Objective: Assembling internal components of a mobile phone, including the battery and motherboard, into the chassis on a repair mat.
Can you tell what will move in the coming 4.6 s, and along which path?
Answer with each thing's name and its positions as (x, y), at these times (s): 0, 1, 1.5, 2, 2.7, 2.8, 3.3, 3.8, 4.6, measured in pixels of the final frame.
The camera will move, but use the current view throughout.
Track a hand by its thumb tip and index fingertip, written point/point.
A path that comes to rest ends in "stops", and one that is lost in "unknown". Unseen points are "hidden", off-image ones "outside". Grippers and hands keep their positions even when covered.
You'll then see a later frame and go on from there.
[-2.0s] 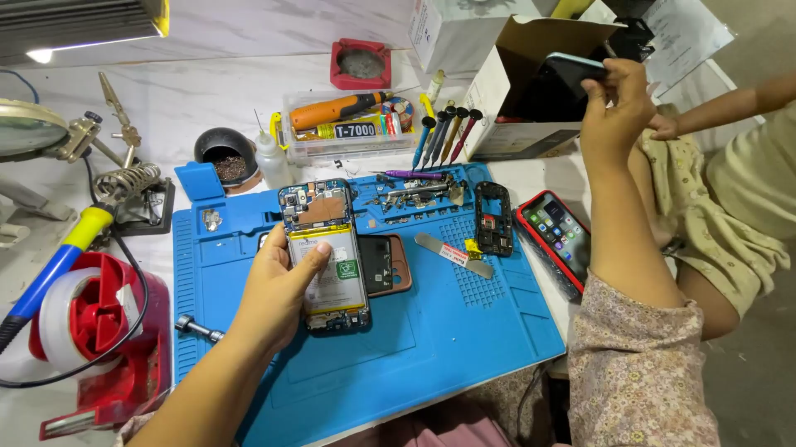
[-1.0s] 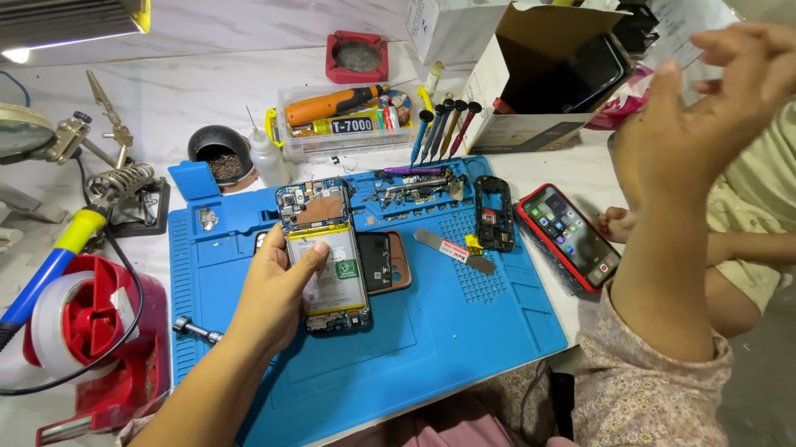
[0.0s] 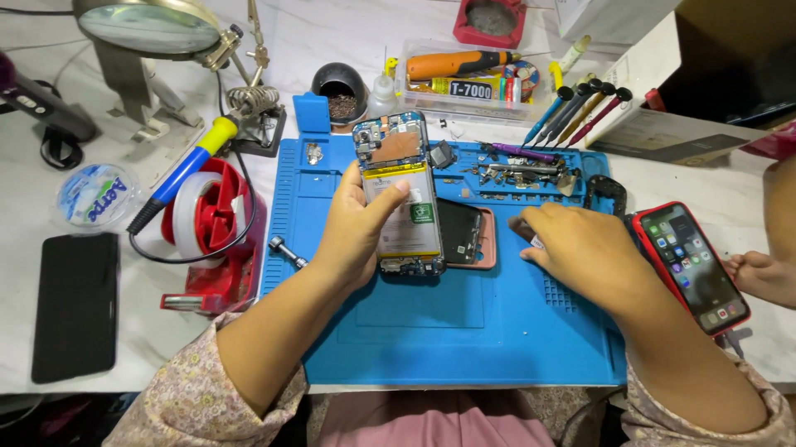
opened phone chassis: (400, 195) (402, 209) (416, 216) (433, 218) (437, 220) (439, 221) (443, 225) (445, 225) (419, 191)
silver phone battery with yellow edges: (403, 212) (406, 226) (418, 232) (442, 237) (448, 239) (450, 240) (454, 243) (458, 243) (440, 204)
flat metal pry tool with red and white label: (527, 233) (523, 208) (508, 196) (558, 227) (534, 237) (534, 241) (532, 261) (551, 243) (513, 206)
left hand: (411, 185)/(397, 159) (392, 216)/(390, 192) (406, 229)/(403, 195) (431, 220)/(431, 197) (429, 204)/(435, 198) (436, 205)/(442, 199) (450, 225)/(443, 208) (448, 232)/(445, 207) (422, 203)/(414, 186)
right hand: (526, 257)/(528, 223) (515, 197)/(513, 190) (521, 192)/(513, 185) (523, 220)/(528, 201) (496, 225)/(501, 220) (492, 225)/(498, 222) (489, 225)/(495, 230) (507, 225)/(509, 227) (516, 215)/(501, 196)

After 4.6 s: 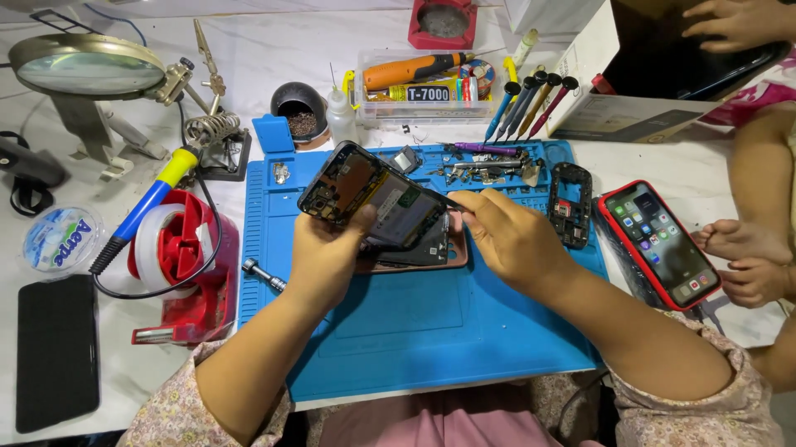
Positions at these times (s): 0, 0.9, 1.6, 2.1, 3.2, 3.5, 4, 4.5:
opened phone chassis: (373, 199) (379, 205) (377, 198) (367, 220) (350, 266) (346, 255) (334, 243) (337, 245)
silver phone battery with yellow edges: (396, 210) (406, 209) (401, 216) (386, 234) (366, 259) (370, 253) (360, 256) (362, 258)
flat metal pry tool with red and white label: (458, 206) (452, 204) (461, 204) (431, 233) (388, 289) hidden hidden hidden
left hand: (377, 211)/(368, 194) (384, 219)/(380, 200) (358, 205)/(353, 184) (352, 204)/(364, 166) (384, 296)/(357, 201) (347, 287)/(346, 192) (258, 261)/(331, 181) (261, 254)/(333, 180)
right hand: (467, 214)/(451, 196) (475, 210)/(446, 189) (479, 218)/(459, 190) (453, 249)/(434, 224) (424, 312)/(393, 292) (434, 307)/(402, 279) (456, 270)/(428, 238) (455, 273)/(428, 241)

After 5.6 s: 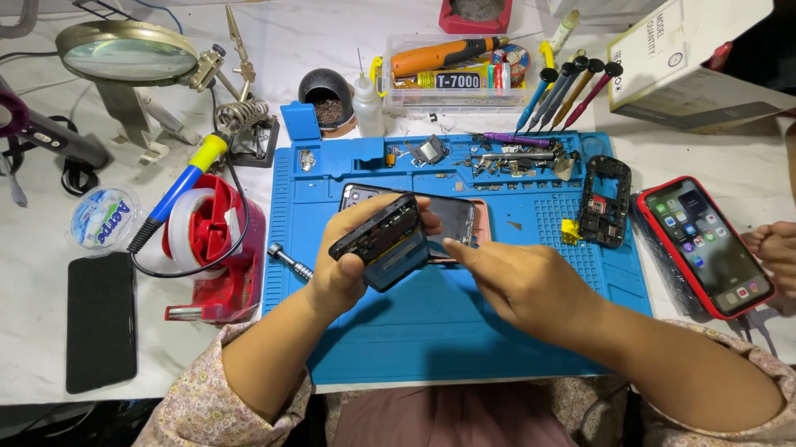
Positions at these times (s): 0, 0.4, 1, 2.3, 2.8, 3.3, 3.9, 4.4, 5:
opened phone chassis: (386, 242) (385, 240) (382, 237) (369, 227) (369, 229) (365, 227) (366, 228) (366, 228) (382, 237)
silver phone battery with yellow edges: (398, 262) (392, 259) (390, 256) (390, 243) (389, 243) (385, 242) (387, 243) (386, 242) (401, 255)
flat metal pry tool with red and white label: (439, 242) (449, 251) (455, 250) (450, 241) hidden hidden hidden hidden hidden
left hand: (342, 274)/(426, 202) (313, 187)/(414, 182) (303, 173)/(407, 173) (277, 224)/(361, 169) (269, 211)/(355, 165) (267, 206)/(352, 162) (267, 220)/(353, 166) (269, 216)/(356, 166) (322, 245)/(396, 188)
right hand: (475, 264)/(439, 238) (478, 259)/(451, 249) (479, 252)/(452, 242) (471, 260)/(455, 229) (470, 263)/(450, 230) (471, 261)/(451, 229) (472, 262)/(456, 228) (466, 261)/(454, 227) (465, 267)/(449, 240)

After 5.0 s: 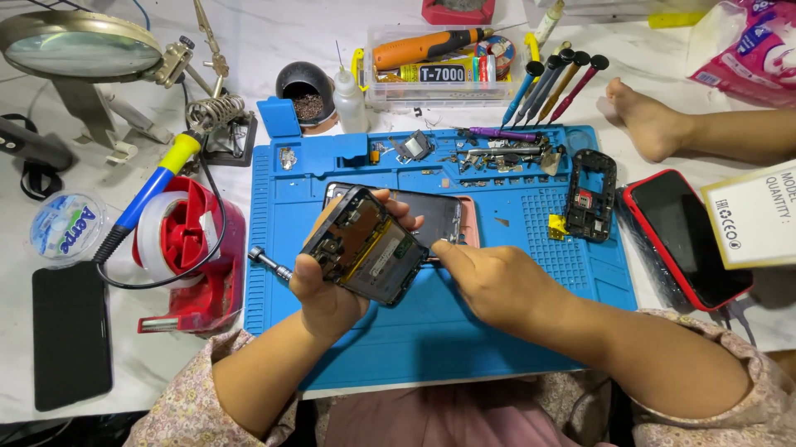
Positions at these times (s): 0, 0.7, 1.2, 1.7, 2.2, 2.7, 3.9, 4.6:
opened phone chassis: (366, 246) (390, 246) (359, 231) (360, 236) (389, 251) (396, 230) (396, 237) (399, 239)
silver phone battery with yellow edges: (386, 263) (410, 291) (449, 324) stops
left hand: (302, 257)/(379, 193) (339, 229)/(415, 203) (273, 187)/(363, 163) (268, 197)/(363, 164) (298, 216)/(406, 183) (412, 250)/(419, 231) (382, 212)/(398, 212) (391, 220)/(406, 206)
right hand: (453, 270)/(436, 243) (440, 306)/(453, 314) (486, 328)/(497, 324) (477, 271)/(476, 253) (444, 291)/(472, 282) (445, 267)/(473, 268) (439, 278)/(460, 278) (440, 277)/(463, 278)

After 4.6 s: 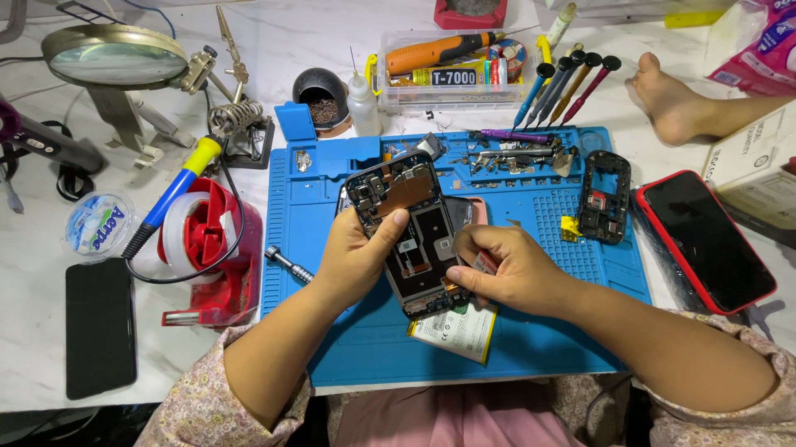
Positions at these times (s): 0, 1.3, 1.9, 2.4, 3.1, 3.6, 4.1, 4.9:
opened phone chassis: (409, 236) (424, 237) (432, 246) (432, 252) (434, 254) (435, 262) stops
flat metal pry tool with red and white label: (485, 262) (535, 200) (510, 196) (478, 212) (481, 226) (469, 226) (470, 226) (460, 233)
left hand: (401, 218)/(416, 204) (424, 231)/(424, 247) (430, 234)/(422, 260) (432, 235)/(423, 264) (434, 239)/(426, 262) (437, 243)/(435, 260) stops
right hand: (450, 274)/(473, 276) (541, 181)/(544, 177) (512, 199)/(516, 181) (495, 211)/(493, 201) (501, 223)/(486, 233) (494, 227)/(481, 230) (485, 227)/(479, 230) (485, 235)/(466, 230)

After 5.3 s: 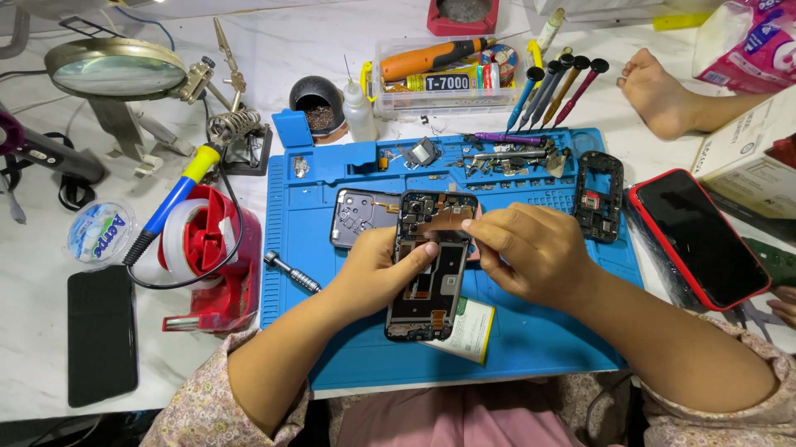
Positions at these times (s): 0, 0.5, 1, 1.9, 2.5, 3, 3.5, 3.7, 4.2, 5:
flat metal pry tool with red and white label: (456, 227) (455, 236) (455, 236) (456, 229) (448, 233) (455, 228) (454, 232) (455, 233) (453, 233) (489, 288)
left hand: (429, 248)/(426, 267) (430, 251)/(422, 272) (429, 249)/(425, 267) (428, 251)/(427, 267) (425, 246)/(424, 263) (431, 249)/(427, 267) (430, 250)/(426, 266) (433, 251)/(434, 264) (410, 219)/(428, 244) (437, 266)/(433, 243)
right hand: (481, 235)/(460, 222) (481, 237)/(459, 234) (481, 239)/(460, 235) (477, 229)/(464, 229) (478, 239)/(462, 243) (476, 229)/(464, 223) (476, 233)/(462, 226) (482, 231)/(468, 229) (484, 235)/(465, 230) (522, 186)/(513, 174)

